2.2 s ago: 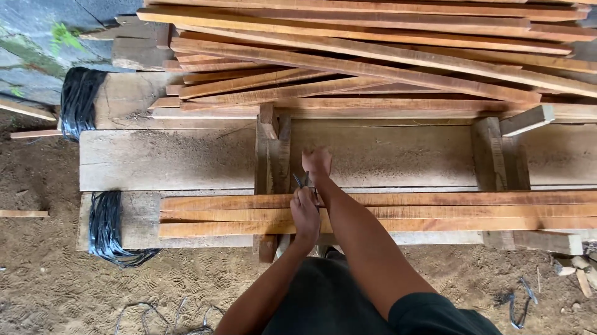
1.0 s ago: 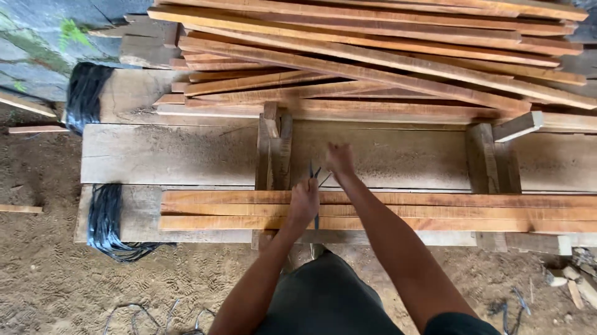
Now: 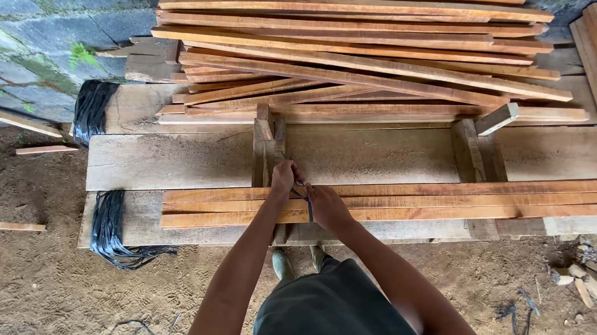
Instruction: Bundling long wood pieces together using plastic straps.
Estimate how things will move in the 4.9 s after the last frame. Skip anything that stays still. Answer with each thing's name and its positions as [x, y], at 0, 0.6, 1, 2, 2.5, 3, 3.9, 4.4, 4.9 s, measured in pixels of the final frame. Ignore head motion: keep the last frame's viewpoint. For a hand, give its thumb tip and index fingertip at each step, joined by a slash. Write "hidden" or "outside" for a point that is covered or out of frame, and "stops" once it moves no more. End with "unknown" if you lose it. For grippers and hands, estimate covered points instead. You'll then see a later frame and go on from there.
left hand: [290, 163]/[295, 168] [304, 186]/[299, 197] [306, 183]/[303, 186] [308, 183]/[308, 184] [313, 185]/[310, 181] [310, 181]/[308, 183] [310, 183]/[306, 182] [305, 187]/[298, 177] [305, 183]/[299, 170]
right hand: [313, 202]/[307, 188] [314, 201]/[307, 185] [314, 202]/[307, 187] [331, 190]/[322, 171] [316, 168]/[310, 141] [307, 165]/[309, 147] [312, 189]/[307, 180] [313, 189]/[311, 184] [308, 187]/[311, 189]

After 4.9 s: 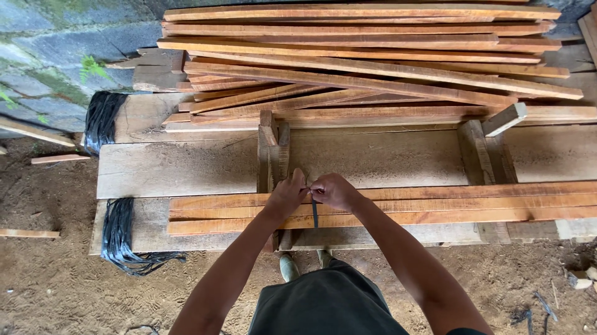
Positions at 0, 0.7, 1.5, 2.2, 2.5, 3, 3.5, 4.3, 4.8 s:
left hand: [307, 188]/[301, 175] [303, 187]/[297, 184] [310, 194]/[304, 192] [311, 191]/[303, 191] [307, 196]/[298, 195] [308, 195]/[302, 191] [308, 196]/[301, 191] [303, 192]/[298, 196] [306, 200]/[301, 202]
right hand: [310, 193]/[313, 195] [311, 190]/[319, 191] [313, 189]/[320, 189] [311, 192]/[321, 186] [311, 191]/[321, 185] [311, 190]/[320, 184] [310, 192]/[317, 188] [310, 190]/[317, 188] [309, 171]/[310, 161]

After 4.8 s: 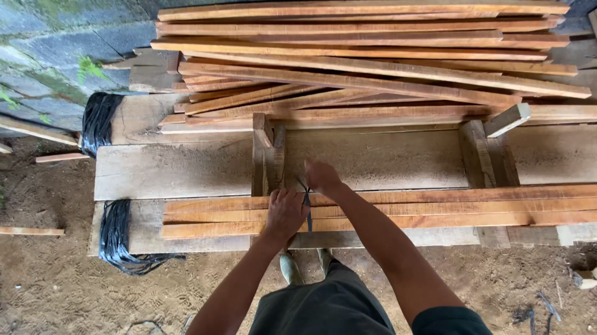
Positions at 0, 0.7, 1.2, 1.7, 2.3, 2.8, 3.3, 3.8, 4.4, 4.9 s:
bundle of long wooden slats: [391, 209] [391, 209] [391, 209] [391, 209] [391, 215] [396, 212] [393, 207] [398, 209] [379, 223] [384, 213]
left hand: [304, 203]/[299, 205] [306, 196]/[301, 207] [310, 198]/[303, 210] [255, 190]/[246, 197] [250, 192]/[244, 201] [246, 202]/[239, 186] [247, 202]/[239, 182] [249, 231]/[250, 206] [191, 246]/[192, 217] [162, 243]/[161, 229]
right hand: [308, 172]/[309, 163] [301, 166]/[309, 173] [300, 175]/[305, 179] [317, 177]/[332, 189] [315, 187]/[331, 201] [317, 198]/[327, 183] [317, 195]/[328, 181] [295, 202]/[299, 188] [248, 215]/[267, 208] [252, 214]/[266, 209]

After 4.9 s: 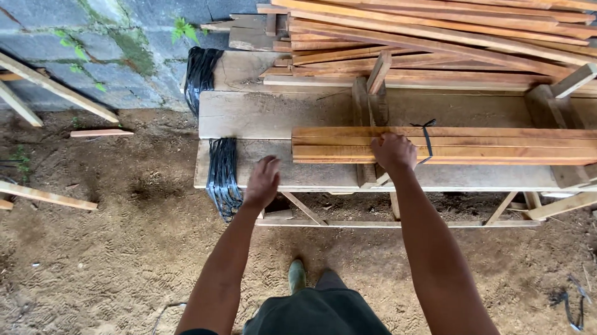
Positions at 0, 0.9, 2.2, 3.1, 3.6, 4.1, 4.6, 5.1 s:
bundle of long wooden slats: [485, 146] [486, 143] [506, 147] [506, 147] [506, 147] [506, 147] [465, 153] [459, 154]
black plastic strap: hidden [214, 159] [449, 156] [509, 122] [543, 96] [534, 94] [552, 126] [544, 132]
left hand: [280, 174]/[282, 160] [212, 152]/[209, 158] [467, 159]/[463, 156] [435, 94]/[441, 95] [520, 82]/[521, 88] [474, 76]/[478, 83] [527, 161]/[509, 124] [500, 169]/[494, 132]
right hand: [375, 142]/[381, 142] [376, 141]/[382, 140] [463, 174]/[454, 174] [589, 154]/[580, 152] [539, 98]/[535, 92] [570, 108]/[567, 106] [532, 113]/[530, 114] [525, 120]/[520, 125]

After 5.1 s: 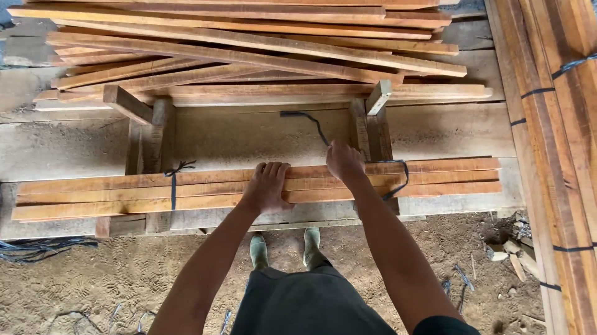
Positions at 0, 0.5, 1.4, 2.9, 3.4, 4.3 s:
black plastic strap: [354, 160] [356, 162] [362, 158] [349, 205] [350, 192] [344, 169]
left hand: [291, 208]/[288, 166] [295, 206]/[297, 185] [335, 198]/[334, 192] [320, 240]/[333, 229] [333, 225]/[341, 219] [344, 161]/[340, 158]
right hand: [332, 148]/[334, 151] [330, 158]/[333, 160] [335, 161]/[341, 167] [353, 229]/[347, 228] [357, 175]/[354, 170] [358, 153]/[356, 147]

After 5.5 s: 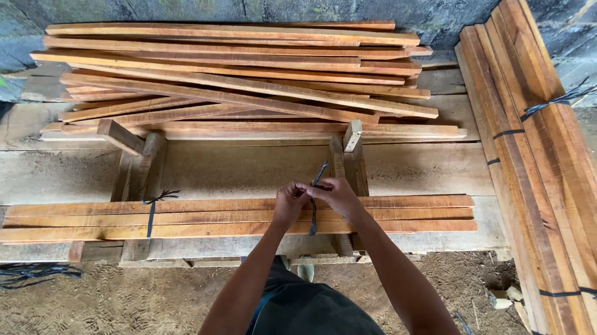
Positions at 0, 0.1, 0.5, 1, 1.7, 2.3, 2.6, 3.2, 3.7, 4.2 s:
left hand: [315, 191]/[311, 189] [316, 192]/[311, 190] [319, 196]/[322, 197] [313, 189]/[313, 202] [315, 182]/[317, 192] [327, 193]/[326, 198] [324, 188]/[319, 206] [318, 190]/[314, 197] [316, 188]/[311, 194] [317, 202]/[312, 199]
right hand: [311, 190]/[312, 187] [314, 188]/[316, 191] [326, 175]/[322, 182] [319, 193]/[318, 195] [324, 194]/[323, 195] [326, 170]/[328, 178] [325, 190]/[321, 182] [321, 175]/[326, 182] [321, 184]/[323, 186] [329, 173]/[332, 180]

